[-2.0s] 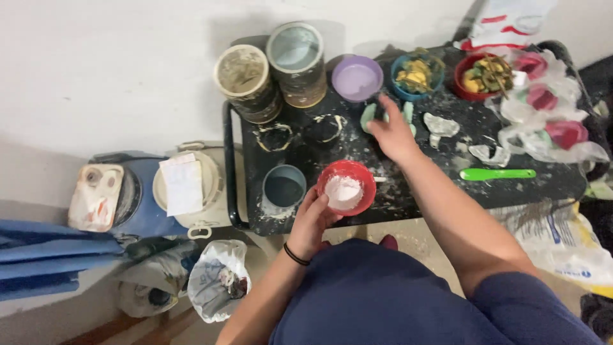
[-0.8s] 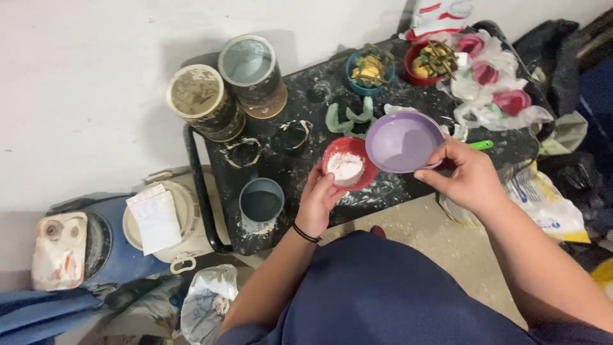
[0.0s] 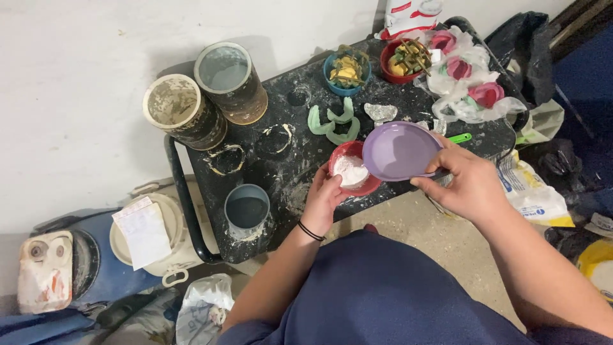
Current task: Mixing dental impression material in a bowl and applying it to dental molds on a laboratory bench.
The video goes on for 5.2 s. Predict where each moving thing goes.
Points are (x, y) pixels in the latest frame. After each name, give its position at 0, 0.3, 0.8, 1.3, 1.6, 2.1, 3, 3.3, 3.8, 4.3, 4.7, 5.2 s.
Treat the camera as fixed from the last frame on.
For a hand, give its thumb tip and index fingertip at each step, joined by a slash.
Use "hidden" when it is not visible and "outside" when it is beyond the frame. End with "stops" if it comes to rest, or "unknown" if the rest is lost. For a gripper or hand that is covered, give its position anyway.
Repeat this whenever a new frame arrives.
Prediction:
red rubber mixing bowl: (353, 169) (352, 169) (348, 170) (344, 172) (325, 183) (291, 220) (337, 208) (373, 185) (387, 170) (369, 164) stops
purple bowl: (401, 151) (399, 150) (397, 147) (388, 142) (337, 111) (299, 81) stops
green spatula: (458, 139) (458, 139) (458, 139) (458, 139) (458, 139) (458, 139) (442, 155) (489, 163) (478, 169) (385, 154) (365, 150) (378, 146)
left hand: (340, 176)/(337, 163) (337, 178)/(337, 164) (332, 177)/(333, 164) (325, 179)/(329, 165) (305, 184)/(308, 174) (264, 224)/(268, 202) (329, 231)/(324, 194) (356, 199)/(360, 173) (365, 171)/(368, 148) (346, 158)/(361, 144) (347, 151)/(364, 143) (343, 149)/(364, 143)
right hand: (416, 182)/(431, 173) (414, 181)/(431, 172) (413, 178)/(428, 168) (406, 170)/(421, 164) (351, 134)/(361, 125) (304, 101)/(310, 98) (445, 147)/(441, 144) (443, 153)/(445, 148) (418, 155)/(425, 157) (393, 154)/(397, 159) (389, 152)/(391, 159) (398, 152)/(401, 161)

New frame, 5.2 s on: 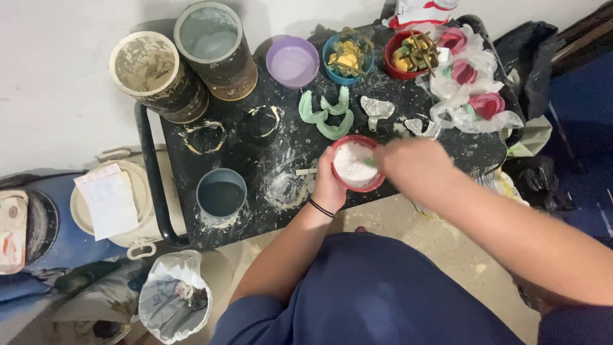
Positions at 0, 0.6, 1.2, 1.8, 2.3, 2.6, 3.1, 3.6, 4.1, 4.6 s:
red rubber mixing bowl: (357, 163) (359, 164) (361, 164) (358, 161) (360, 166) (356, 166) (328, 157) (290, 170) (292, 164) (307, 163)
purple bowl: (292, 62) (292, 62) (292, 62) (292, 62) (292, 62) (292, 62) (292, 62) (294, 60) (301, 76) (336, 121)
green spatula: (371, 161) (371, 151) (365, 152) (366, 169) (373, 157) (365, 176) (365, 172) (311, 180) (309, 175) (327, 182)
left hand: (332, 144)/(354, 139) (334, 145)/(356, 141) (339, 142)/(357, 141) (336, 140)/(354, 139) (337, 142)/(355, 142) (340, 143)/(355, 142) (303, 152)/(309, 141) (255, 167)/(282, 152) (260, 158)/(272, 143) (280, 153)/(292, 139)
right hand: (389, 158)/(390, 168) (388, 153)/(387, 163) (386, 154)/(384, 162) (379, 163)/(379, 170) (374, 157)/(379, 158) (371, 169)/(375, 174) (358, 156)/(366, 146) (295, 92)/(304, 76) (314, 112)/(327, 99) (356, 150)/(368, 133)

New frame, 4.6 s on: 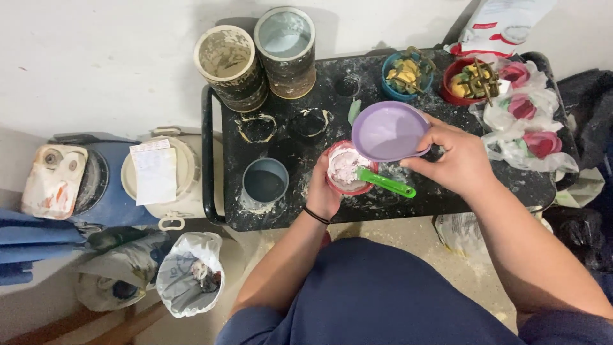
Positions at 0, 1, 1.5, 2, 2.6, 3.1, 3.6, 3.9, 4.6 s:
red rubber mixing bowl: (350, 169) (353, 173) (352, 174) (340, 178) (332, 181) (348, 169) (394, 176) (398, 172) (411, 169)
purple bowl: (391, 132) (394, 143) (394, 142) (354, 88) (347, 72) stops
green spatula: (385, 182) (388, 188) (387, 188) (374, 193) (365, 195) (364, 175) (403, 188) (426, 174) (416, 171)
left hand: (326, 154)/(339, 144) (329, 157)/(342, 147) (326, 162)/(345, 151) (314, 163)/(326, 156) (305, 166)/(318, 159) (318, 155)/(335, 146) (377, 156)/(391, 147) (383, 158)/(392, 145) (398, 149)/(413, 140)
right hand: (404, 163)/(419, 149) (410, 170)/(426, 161) (410, 168)/(427, 164) (359, 114)/(371, 111) (344, 91)/(355, 93) (366, 167)/(384, 157) (431, 188)/(431, 195) (437, 180)/(447, 189) (433, 174)/(426, 168)

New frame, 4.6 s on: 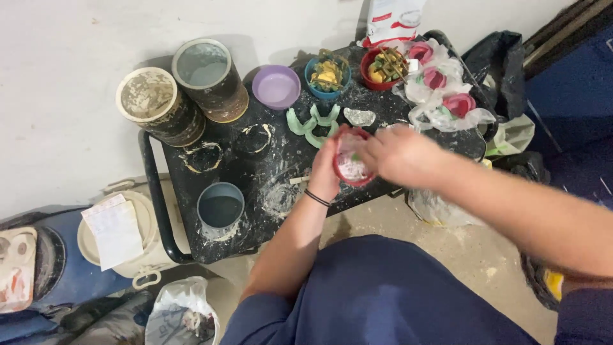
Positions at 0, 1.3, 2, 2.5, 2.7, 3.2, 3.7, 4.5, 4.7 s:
red rubber mixing bowl: (354, 157) (349, 150) (351, 151) (368, 151) (376, 158) (358, 145) (355, 146) (362, 146) (371, 151)
green spatula: (356, 157) (365, 165) (374, 159) (383, 134) (389, 129) (366, 174) (363, 176) (390, 139) (386, 129)
left hand: (335, 141)/(350, 131) (337, 139)/(335, 123) (349, 148)/(343, 126) (355, 162)/(356, 125) (364, 142)/(361, 134) (352, 143)/(344, 124) (349, 138)/(338, 120) (355, 146)/(356, 123) (368, 145)/(366, 121)
right hand: (371, 155)/(364, 152) (368, 173)/(357, 160) (377, 166)/(376, 161) (403, 136)/(395, 130) (400, 127)/(397, 125) (371, 177)/(364, 182) (368, 189)/(361, 169) (394, 145)/(393, 135) (406, 132)/(396, 121)

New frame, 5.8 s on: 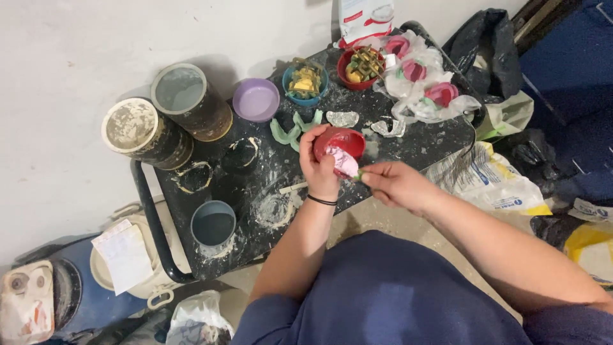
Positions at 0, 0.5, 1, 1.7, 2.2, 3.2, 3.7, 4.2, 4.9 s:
red rubber mixing bowl: (340, 150) (337, 147) (332, 148) (308, 155) (307, 159) (369, 142) (351, 135) (348, 138) (371, 142)
green spatula: (356, 175) (350, 183) (346, 145) (333, 137) (332, 173) (388, 144) (398, 155) (403, 163) (388, 128)
left hand: (335, 152)/(323, 129) (332, 141)/(319, 119) (330, 147)/(320, 119) (302, 176)/(294, 126) (299, 153)/(288, 139) (351, 125)/(355, 111) (333, 119)/(338, 112) (331, 122)/(336, 119) (375, 139)/(371, 112)
right hand: (364, 173)/(356, 178) (351, 196)/(342, 176) (360, 160)/(350, 146) (348, 143)/(340, 132) (333, 181)/(337, 175) (411, 159)/(389, 147) (421, 169)/(413, 157) (422, 167)/(424, 181) (415, 127)/(408, 120)

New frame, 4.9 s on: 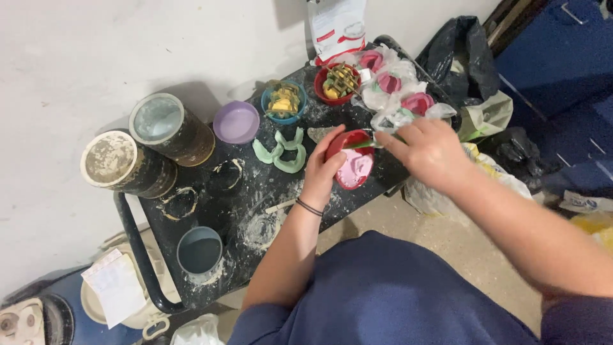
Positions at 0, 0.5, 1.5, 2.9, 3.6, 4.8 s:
red rubber mixing bowl: (351, 159) (374, 160) (362, 155) (359, 154) (332, 168) (328, 187)
green spatula: (366, 144) (385, 134) (355, 166) (375, 134) (375, 185) (420, 164)
metal upper impression tray: (321, 133) (321, 133) (321, 133) (321, 133) (321, 133) (338, 130)
left hand: (354, 156)/(349, 130) (361, 169)/(356, 140) (345, 143)/(354, 127) (358, 150)/(354, 128) (307, 160)/(320, 144) (327, 138)/(319, 122)
right hand: (392, 141)/(385, 136) (398, 128)/(390, 126) (385, 180)/(376, 169) (403, 146)/(399, 133) (386, 192)/(376, 202) (429, 176)/(434, 168)

